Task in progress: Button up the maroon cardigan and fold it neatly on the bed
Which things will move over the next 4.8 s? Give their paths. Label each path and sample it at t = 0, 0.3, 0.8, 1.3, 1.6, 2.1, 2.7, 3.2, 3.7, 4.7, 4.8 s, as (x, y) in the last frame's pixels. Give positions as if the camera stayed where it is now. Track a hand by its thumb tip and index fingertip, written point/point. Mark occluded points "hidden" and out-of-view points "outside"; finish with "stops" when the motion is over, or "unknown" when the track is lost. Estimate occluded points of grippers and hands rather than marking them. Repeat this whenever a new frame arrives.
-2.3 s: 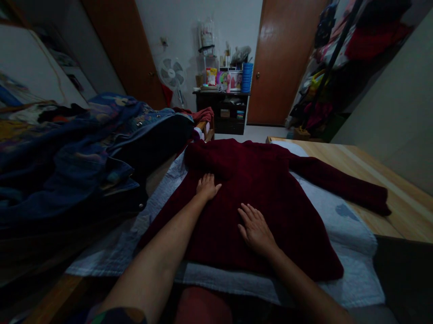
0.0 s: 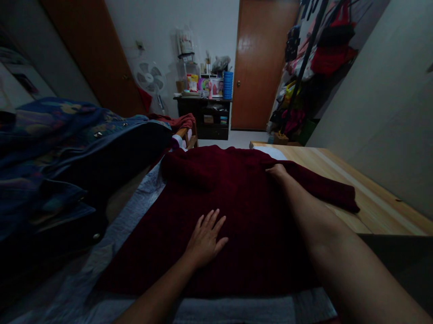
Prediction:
right hand: (265, 172)/(268, 172) (270, 170)/(274, 169) (273, 180)/(272, 181) (272, 189)/(277, 186) (284, 209)/(284, 201) (303, 244)/(297, 225) (314, 263)/(306, 244) (239, 243)/(230, 232) (220, 247)/(218, 228) (217, 260)/(217, 232) (220, 265)/(217, 236)

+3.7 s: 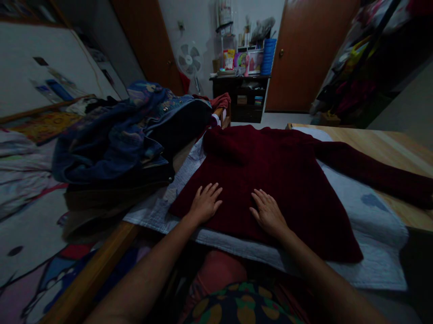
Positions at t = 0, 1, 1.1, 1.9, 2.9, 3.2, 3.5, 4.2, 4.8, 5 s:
maroon cardigan: (264, 180) (264, 180) (264, 180) (264, 180) (264, 180) (264, 180) (257, 173) (258, 169) (258, 166) (258, 163)
left hand: (220, 201)/(223, 189) (242, 215)/(243, 214) (242, 204)/(249, 200) (242, 161)/(247, 150) (248, 144)/(251, 139) (243, 143)/(238, 138) (238, 138)/(235, 132) unknown
right hand: (251, 208)/(250, 194) (249, 216)/(249, 196) (251, 220)/(249, 200) (252, 164)/(253, 157) (250, 148)/(252, 143) stops

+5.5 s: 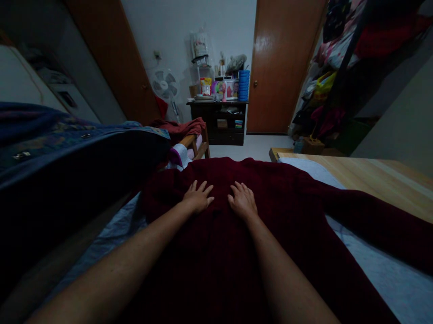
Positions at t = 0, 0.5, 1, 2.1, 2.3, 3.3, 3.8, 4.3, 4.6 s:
maroon cardigan: (240, 232) (240, 232) (242, 236) (242, 240) (243, 244) (231, 234) stops
left hand: (215, 198)/(213, 187) (216, 223)/(218, 204) (181, 222)/(189, 204) (197, 215)/(204, 203) (180, 227)/(192, 214) (219, 197)/(210, 189) (235, 185)/(232, 179) stops
right hand: (229, 196)/(231, 186) (230, 195)/(231, 186) (230, 195)/(231, 186) (230, 195)/(231, 186) (230, 195)/(232, 186) (232, 194)/(234, 185) (243, 193)/(238, 185) (243, 188)/(244, 183) (234, 176)/(234, 171)

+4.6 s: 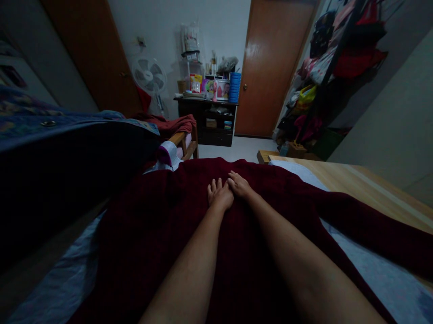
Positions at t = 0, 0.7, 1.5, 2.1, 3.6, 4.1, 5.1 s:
right hand: (229, 178)/(228, 173) (239, 173)/(245, 166) (263, 172)/(268, 166) (266, 169)/(271, 163) (248, 200)/(251, 189) (248, 205)/(248, 194) (234, 208)/(238, 195)

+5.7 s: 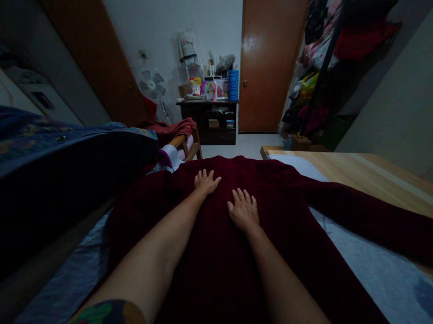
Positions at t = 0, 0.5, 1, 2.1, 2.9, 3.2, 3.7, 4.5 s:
left hand: (220, 178)/(212, 171) (213, 175)/(206, 169) (212, 175)/(215, 171) (206, 163)/(199, 165) (210, 167)/(207, 169) (208, 169)/(210, 166) (205, 159)/(208, 161) (219, 173)/(212, 166)

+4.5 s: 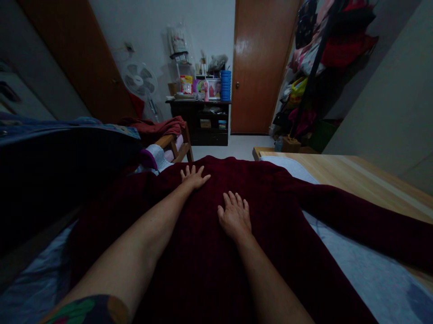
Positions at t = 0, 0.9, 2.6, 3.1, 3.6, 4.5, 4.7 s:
left hand: (210, 175)/(202, 167) (222, 209)/(219, 195) stops

